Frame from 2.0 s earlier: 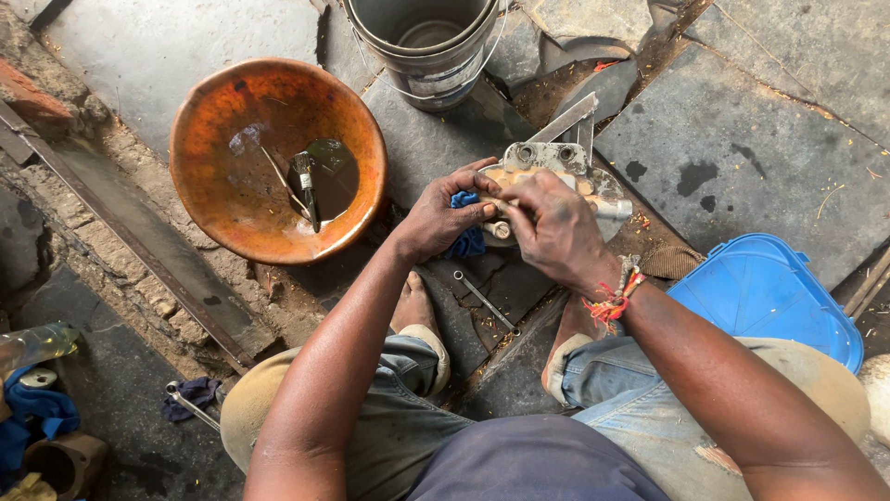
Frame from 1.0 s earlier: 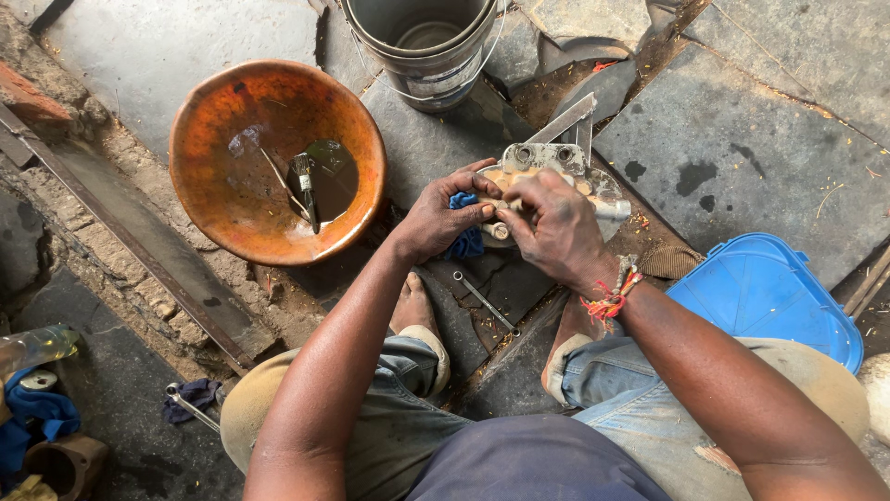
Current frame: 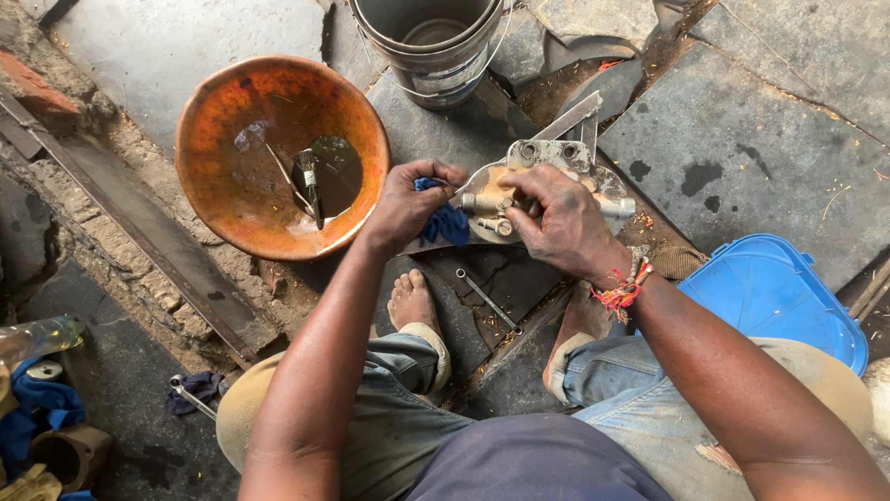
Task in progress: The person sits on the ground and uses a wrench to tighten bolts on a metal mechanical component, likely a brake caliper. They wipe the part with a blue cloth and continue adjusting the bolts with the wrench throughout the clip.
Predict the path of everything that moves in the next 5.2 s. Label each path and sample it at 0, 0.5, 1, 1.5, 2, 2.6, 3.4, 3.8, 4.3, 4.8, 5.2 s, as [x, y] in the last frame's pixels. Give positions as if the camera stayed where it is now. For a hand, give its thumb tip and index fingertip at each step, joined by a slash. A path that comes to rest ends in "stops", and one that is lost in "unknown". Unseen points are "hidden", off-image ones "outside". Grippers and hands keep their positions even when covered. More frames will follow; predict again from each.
blue cloth: [444, 223] [444, 252] [452, 252] [457, 211] [460, 229] [460, 235] stops
left hand: [457, 191]/[459, 185] [469, 234]/[476, 218] [474, 227]/[471, 224] [478, 223]/[479, 194] [489, 213]/[493, 191] stops

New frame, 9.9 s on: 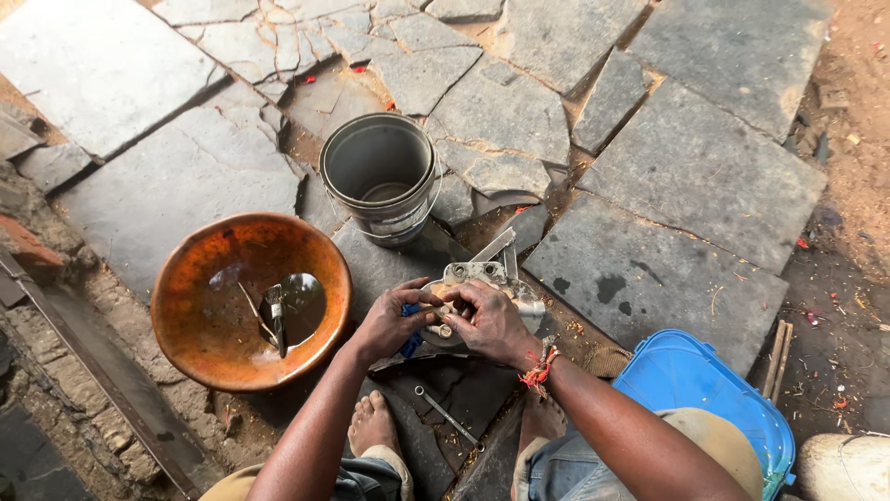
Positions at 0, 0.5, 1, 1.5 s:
blue cloth: [410, 338] [408, 344] [411, 318] [401, 399]
left hand: [437, 318]/[441, 303] [433, 316]/[436, 300] [389, 280]/[399, 255] [404, 378]/[410, 347]
right hand: [447, 319]/[446, 299] [553, 267]/[481, 273] [560, 290]/[477, 278] [465, 475]/[411, 384]

